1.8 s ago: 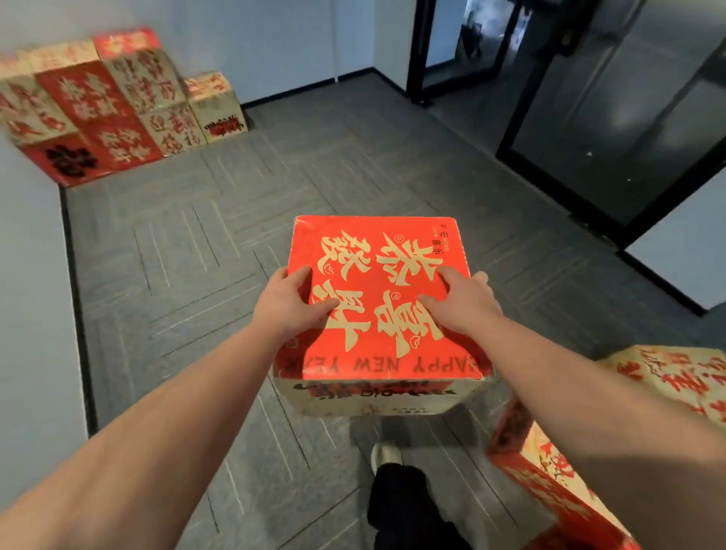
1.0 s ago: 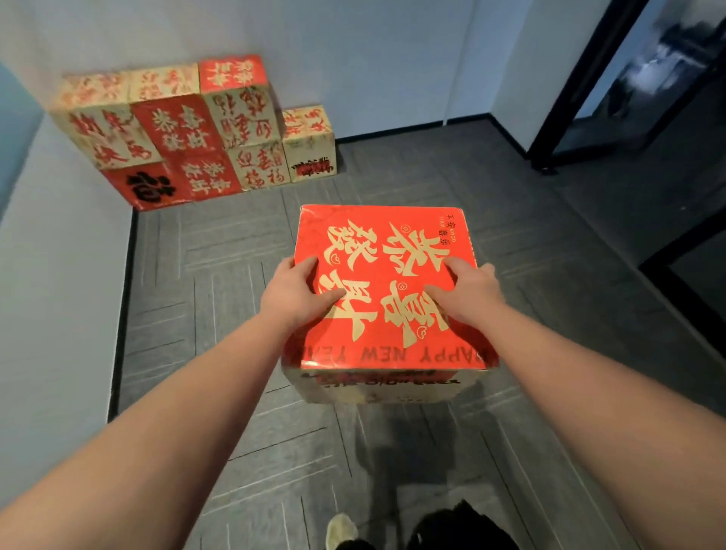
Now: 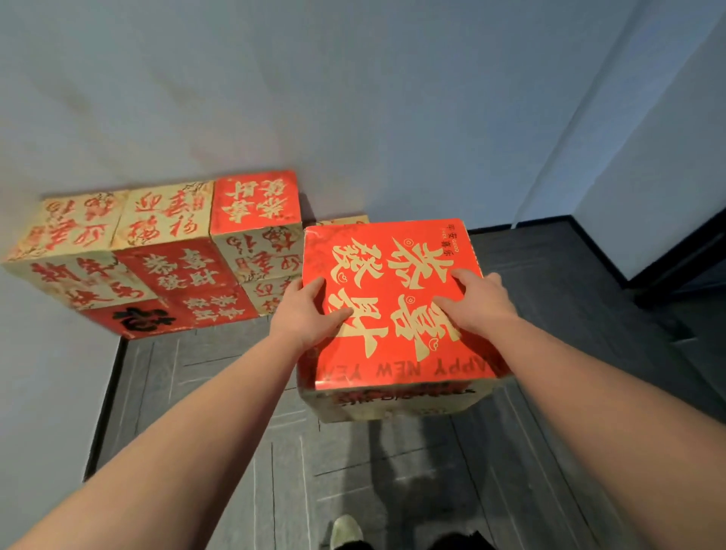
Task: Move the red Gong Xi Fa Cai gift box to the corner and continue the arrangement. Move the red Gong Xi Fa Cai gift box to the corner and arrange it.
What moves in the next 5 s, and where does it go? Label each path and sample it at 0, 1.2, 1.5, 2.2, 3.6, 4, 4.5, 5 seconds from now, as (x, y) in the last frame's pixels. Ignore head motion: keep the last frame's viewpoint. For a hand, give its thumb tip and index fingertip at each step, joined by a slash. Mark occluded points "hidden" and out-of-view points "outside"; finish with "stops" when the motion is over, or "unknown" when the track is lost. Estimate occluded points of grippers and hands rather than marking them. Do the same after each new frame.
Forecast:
red Gong Xi Fa Cai gift box with yellow side: (397, 312) (370, 219) (361, 218) (359, 217) (346, 218) (342, 219) (347, 223) (347, 223)
left hand: (352, 307)/(321, 273) (345, 189)/(330, 178) (336, 190)/(323, 179) (333, 193)/(321, 182) (319, 194)/(306, 180) (316, 195)/(303, 185) (304, 164)/(291, 163) (258, 123)/(229, 121)
right hand: (434, 294)/(451, 271) (386, 183)/(394, 174) (376, 185)/(382, 178) (371, 185)/(378, 178) (357, 186)/(364, 178) (355, 188)/(362, 181) (342, 157)/(346, 152) (278, 119)/(273, 115)

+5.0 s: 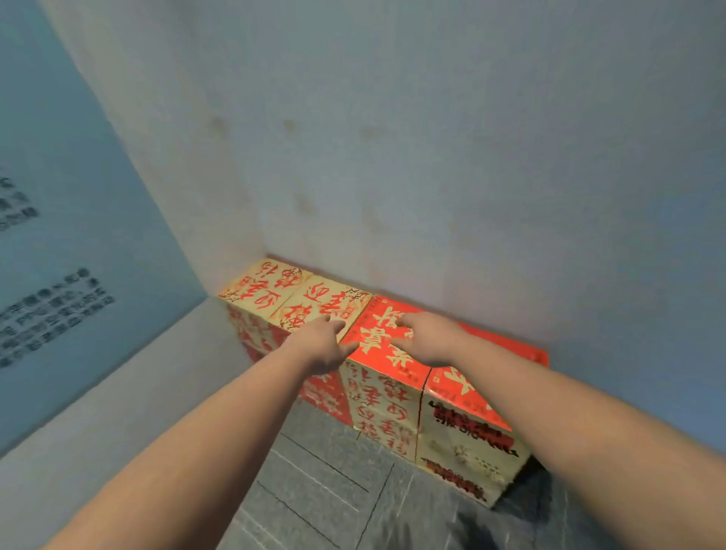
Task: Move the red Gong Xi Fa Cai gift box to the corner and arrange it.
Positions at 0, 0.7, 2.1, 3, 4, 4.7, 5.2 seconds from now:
left hand: (361, 339)/(342, 316) outside unknown
right hand: (391, 338)/(397, 320) outside unknown

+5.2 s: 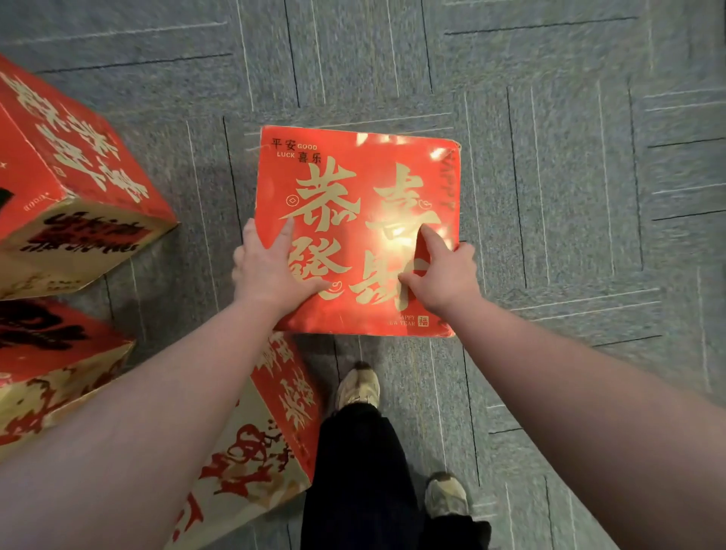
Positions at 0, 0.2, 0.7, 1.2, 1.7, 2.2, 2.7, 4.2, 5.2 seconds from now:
red Gong Xi Fa Cai gift box with red side: (358, 232) (396, 228) (648, 215) hidden hidden hidden hidden hidden hidden
left hand: (331, 277)/(284, 212) (372, 273)/(326, 199) outside unknown
right hand: (402, 269)/(425, 221) (450, 272)/(480, 220) outside unknown

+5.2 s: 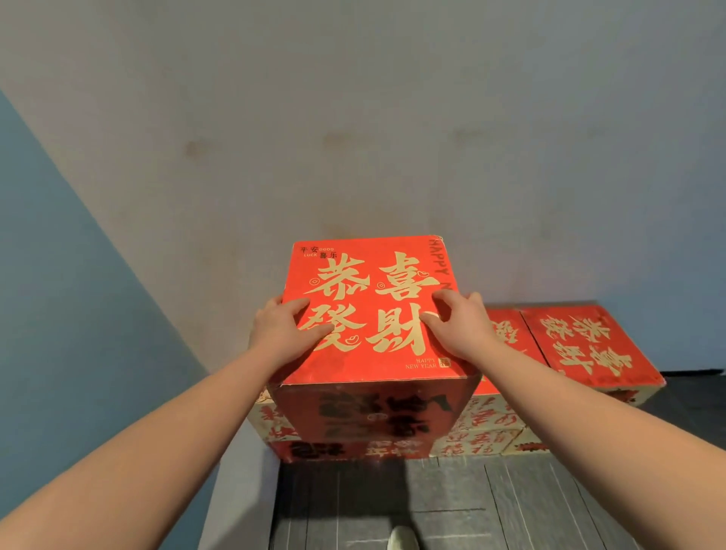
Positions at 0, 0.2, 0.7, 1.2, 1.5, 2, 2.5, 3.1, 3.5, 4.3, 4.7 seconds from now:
red Gong Xi Fa Cai gift box with red side: (374, 327) (353, 313) (339, 307) (343, 326) (341, 328) (335, 331) (323, 330) (303, 333) (297, 335) (294, 330) (278, 326)
left hand: (332, 322)/(306, 297) (318, 297)/(294, 279) (305, 279)/(285, 266) (306, 298)/(287, 280) (302, 301)/(284, 283) (296, 303)/(276, 286) (283, 302)/(264, 286) (261, 302)/(242, 287) (253, 303)/(238, 288) (252, 292)/(239, 280) (251, 322)/(229, 313)
right hand: (422, 312)/(435, 291) (394, 283)/(406, 269) (368, 269)/(378, 259) (364, 292)/(378, 279) (359, 295)/(374, 280) (353, 294)/(364, 280) (341, 294)/(352, 280) (319, 295)/(330, 280) (312, 296)/(324, 283) (313, 288)/(321, 286) (310, 289)/(312, 283)

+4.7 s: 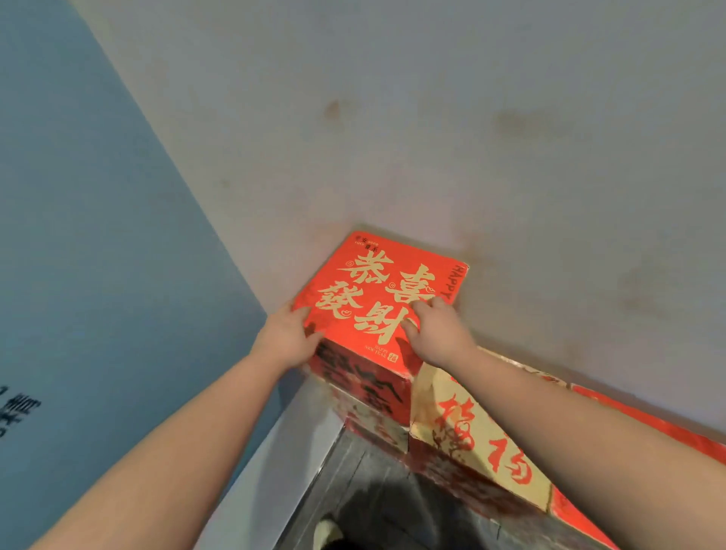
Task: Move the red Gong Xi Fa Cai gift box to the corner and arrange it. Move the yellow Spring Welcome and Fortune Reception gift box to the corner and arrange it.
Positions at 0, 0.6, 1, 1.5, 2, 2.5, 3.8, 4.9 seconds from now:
left hand: (323, 333)/(309, 311) outside unknown
right hand: (404, 318)/(412, 307) outside unknown

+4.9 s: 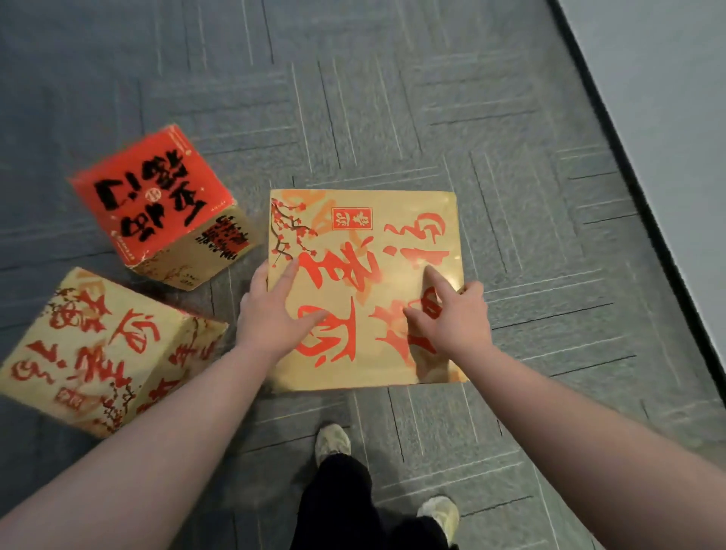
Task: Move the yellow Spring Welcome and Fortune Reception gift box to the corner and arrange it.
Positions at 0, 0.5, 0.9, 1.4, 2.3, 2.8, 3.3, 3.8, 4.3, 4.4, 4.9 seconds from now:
yellow Spring Welcome gift box: (365, 289) outside outside hidden hidden hidden hidden hidden hidden hidden hidden
left hand: (327, 306)/(291, 253) outside unknown
right hand: (405, 301)/(429, 262) outside unknown

